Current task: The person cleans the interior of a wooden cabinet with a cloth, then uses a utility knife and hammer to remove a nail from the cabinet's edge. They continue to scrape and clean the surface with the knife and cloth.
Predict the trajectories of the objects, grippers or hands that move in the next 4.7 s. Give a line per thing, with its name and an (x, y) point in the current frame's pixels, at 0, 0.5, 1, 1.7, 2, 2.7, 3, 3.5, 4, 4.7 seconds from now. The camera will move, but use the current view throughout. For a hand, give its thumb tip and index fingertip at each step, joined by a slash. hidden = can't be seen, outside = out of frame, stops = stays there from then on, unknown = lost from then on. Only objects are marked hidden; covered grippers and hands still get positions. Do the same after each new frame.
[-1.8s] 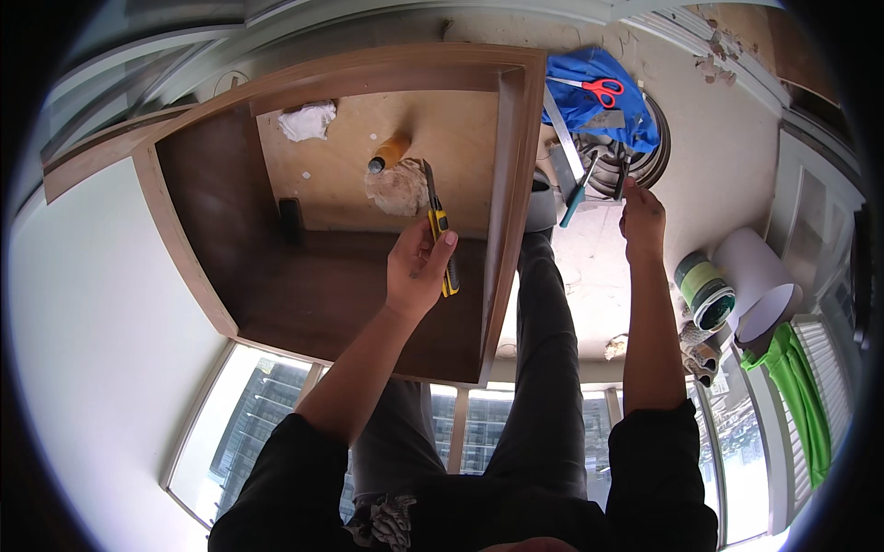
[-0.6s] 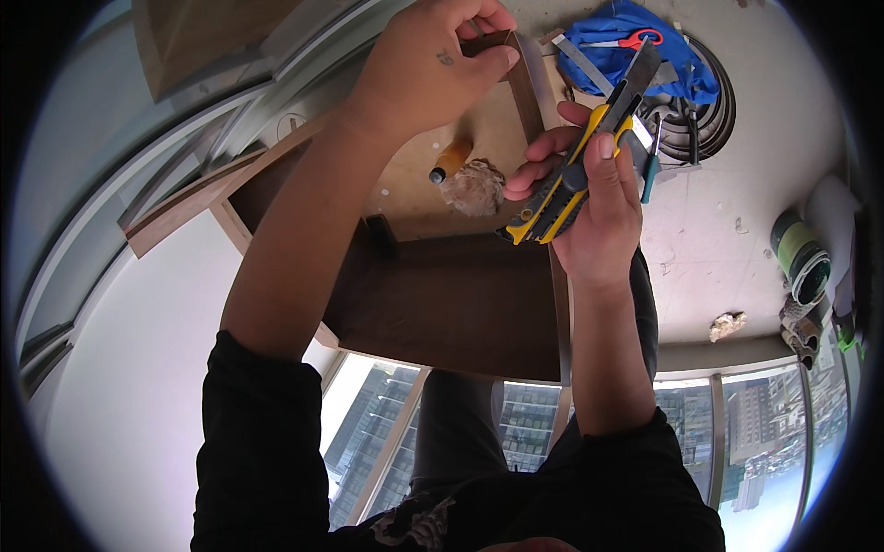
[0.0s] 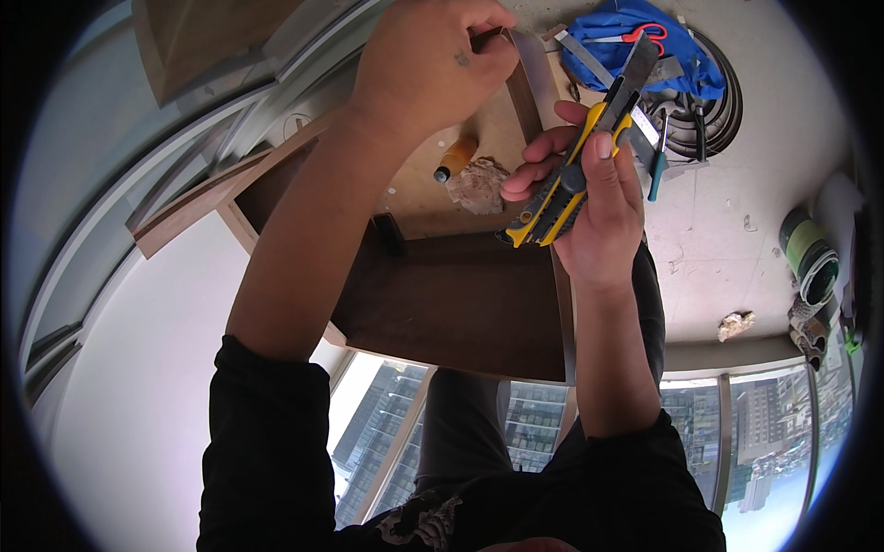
yellow and black utility knife: (580, 161) (580, 160) (576, 160) (576, 160) (576, 161) (609, 63) (608, 87) (610, 101) (621, 98) (632, 75)
left hand: (498, 38)/(500, 22) (500, 40)/(491, 29) (502, 41)/(484, 32) (496, 48)/(481, 35) (503, 41)/(502, 29) (475, 40)/(491, 30) (486, 39)/(487, 29) (489, 46)/(492, 28) (489, 43)/(491, 26) (485, 45)/(496, 34)
right hand: (609, 135)/(558, 109) (610, 134)/(560, 109) (607, 134)/(555, 110) (607, 130)/(560, 109) (609, 132)/(556, 111) outside/(564, 12) (553, 24)/(561, 49) (536, 30)/(540, 46) (548, 44)/(550, 39) (544, 28)/(564, 39)

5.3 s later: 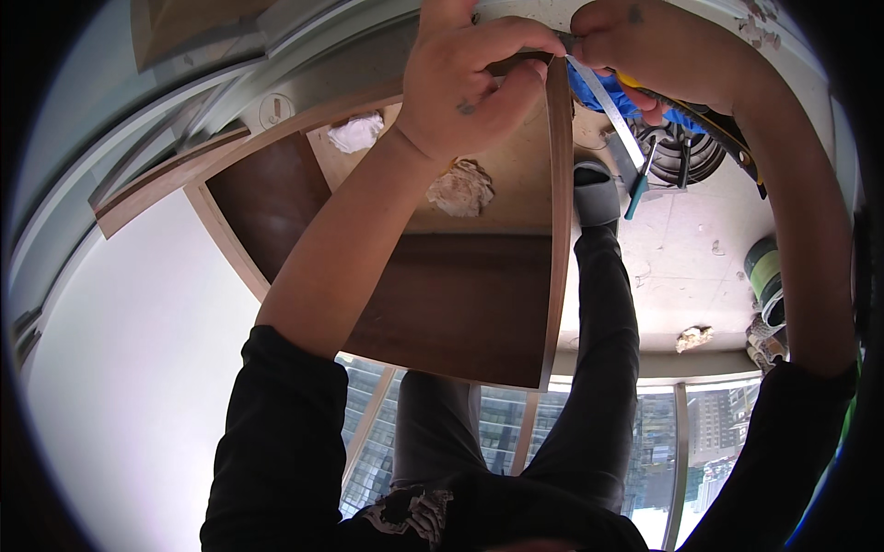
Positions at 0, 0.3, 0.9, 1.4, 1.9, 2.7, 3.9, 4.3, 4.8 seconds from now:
yellow and black utility knife: (687, 110) (690, 92) (707, 154) (694, 134) (684, 130) (682, 151) (678, 166) (634, 173) (633, 156)
left hand: (525, 57)/(548, 46) (531, 63)/(555, 51) (522, 48)/(553, 11) (504, 37)/(516, 0) (498, 36)/(514, 6) (508, 37)/(519, 16) (517, 50)/(521, 28) (550, 71)/(542, 51) (552, 58)/(553, 47)
right hand: (585, 53)/(611, 87) (582, 58)/(607, 82) (577, 51)/(596, 74) (581, 56)/(601, 67) (598, 53)/(618, 80) (590, 56)/(610, 92) (592, 82)/(600, 103) (598, 74)/(598, 108) (625, 76)/(606, 71)

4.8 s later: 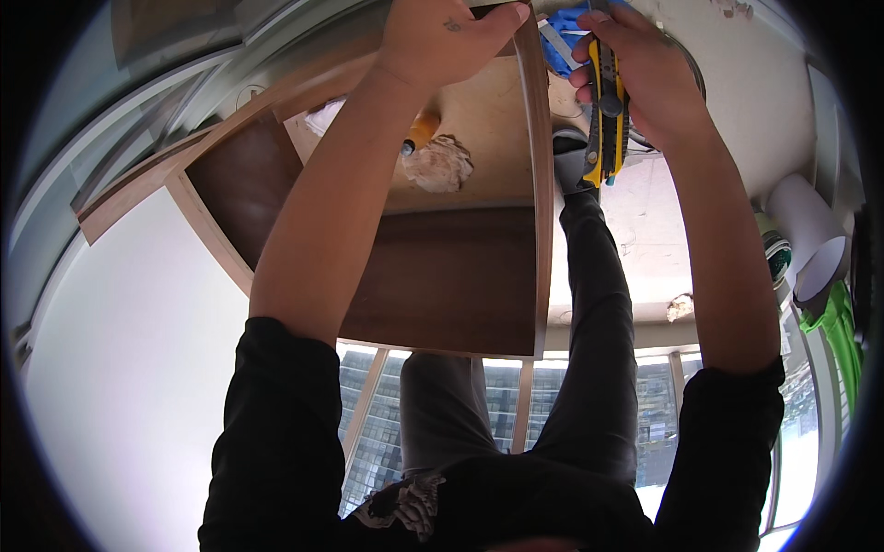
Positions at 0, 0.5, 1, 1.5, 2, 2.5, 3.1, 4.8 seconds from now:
yellow and black utility knife: (606, 99) (604, 84) (568, 68) (536, 65) (479, 52) (440, 81) (636, 127) outside
left hand: (520, 9)/outside outside outside outside outside (510, 7)/(515, 1) (505, 12)/(511, 1) (528, 27)/(516, 11)
right hand: (591, 26)/(573, 23) (533, 17)/(524, 2) (519, 24)/(507, 3) (526, 12)/(516, 2) (545, 13)/(540, 4) (549, 19)/(560, 13) (631, 119)/(631, 116) (559, 41)/(553, 25)

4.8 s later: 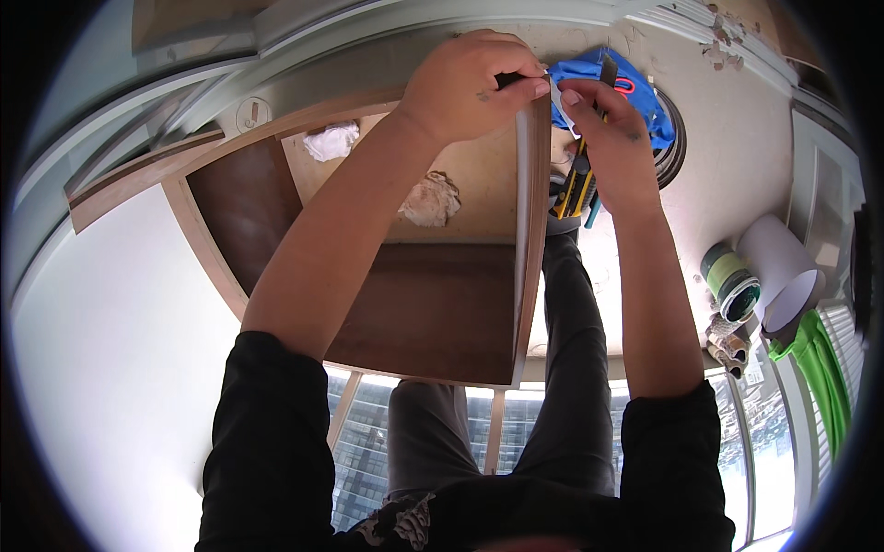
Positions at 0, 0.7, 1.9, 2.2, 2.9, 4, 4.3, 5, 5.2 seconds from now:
yellow and black utility knife: (581, 166) (646, 253) (595, 187) (583, 192) stops
long metal file with black handle: (643, 160) (643, 160) (643, 160) (649, 163) (649, 167) (676, 168) (707, 210) (587, 186) (577, 186)
left hand: (542, 93)/(534, 76) (535, 92)/(519, 78) (523, 107)/(492, 69) (526, 104)/(501, 65) (544, 115)/(519, 68) (550, 105)/(533, 59) (547, 119)/(518, 57) (532, 88)/(518, 66) (531, 88)/(527, 72)
right hand: (566, 107)/(562, 90) (624, 192)/(602, 181) (575, 191)/(582, 180) (645, 176)/(661, 176) (647, 185)/(647, 190) (661, 193)/(661, 194) (694, 174)/(675, 176) (597, 196)/(605, 151) (583, 192)/(588, 146)

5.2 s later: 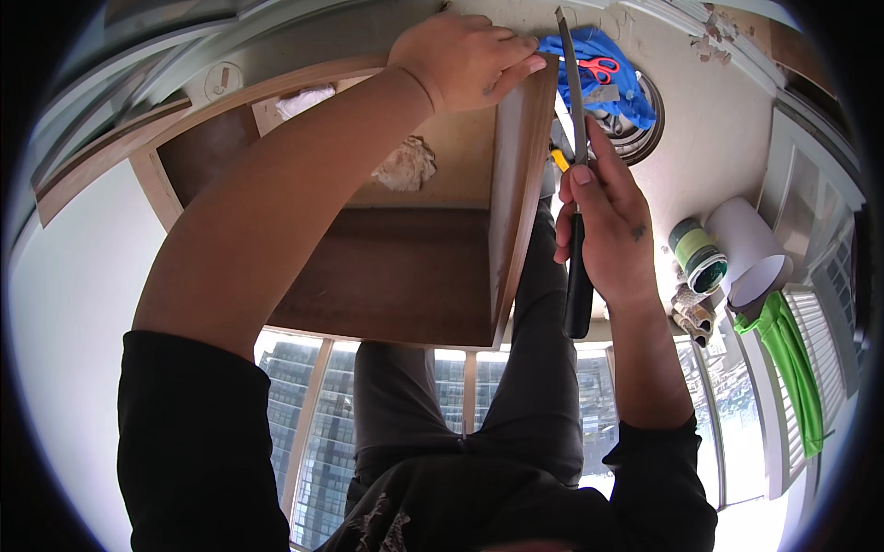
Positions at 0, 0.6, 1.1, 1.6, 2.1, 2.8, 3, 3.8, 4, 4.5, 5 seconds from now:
long metal file with black handle: (581, 166) (577, 164) (570, 158) (583, 124) (565, 101) (559, 124) (568, 93) (576, 125) (585, 135) (696, 264) (711, 309)
left hand: (530, 65)/(527, 49) (535, 72)/(519, 51) (535, 66)/(521, 48) (536, 66)/(521, 49) (535, 65)/(523, 50) (537, 64)/(524, 50) (536, 64)/(522, 51) (534, 66)/(524, 47) (526, 64)/(522, 48) (529, 87)/(517, 38) (513, 9)/(485, 20)
right hand: (578, 169)/(583, 125) (576, 163)/(582, 119) (570, 166)/(574, 118) (581, 112)/(577, 72) (567, 101)/(574, 57) (560, 133)/(567, 90) (568, 97)/(577, 52) (562, 126)/(573, 79) (559, 137)/(570, 93) (577, 212)/(584, 195) (575, 214)/(578, 197)

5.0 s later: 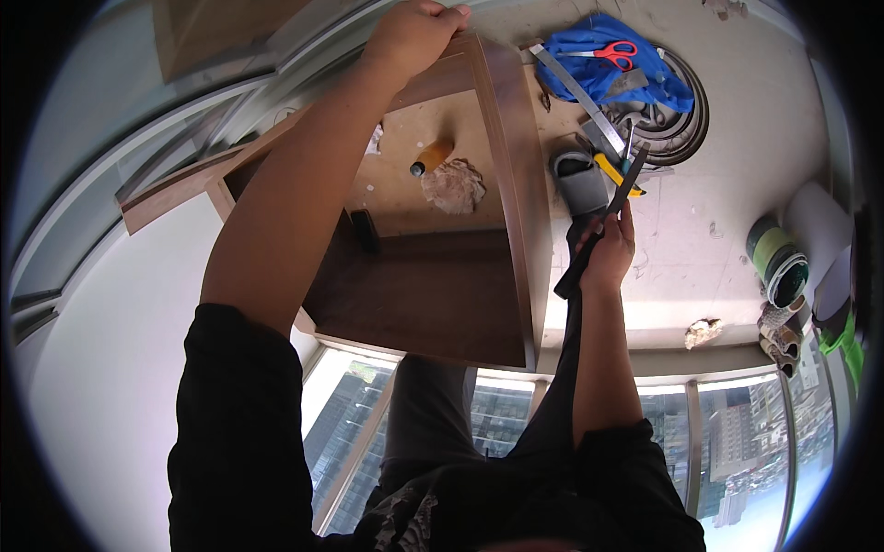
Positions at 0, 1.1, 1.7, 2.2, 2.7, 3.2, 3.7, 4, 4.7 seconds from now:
long metal file with black handle: (606, 219) (555, 67) (524, 71) (555, 45) (544, 30) (642, 157) (643, 216) (643, 216) (622, 138)
left hand: (461, 12)/(449, 30) (360, 24)/(360, 11) (368, 26)/(372, 18) (368, 28)/(374, 20) (373, 26)/(377, 26) (392, 32)/(385, 40) (397, 30)/(389, 37) (394, 28)/(388, 35) (394, 39)/(390, 34)
right hand: (613, 216)/(618, 198) (556, 80)/(544, 45) (525, 86)/(514, 49) (514, 54)/(521, 41) (505, 42)/(505, 34) (625, 183)/(623, 174) (640, 228)/(640, 220) (639, 226)/(643, 217) (617, 145)/(619, 133)

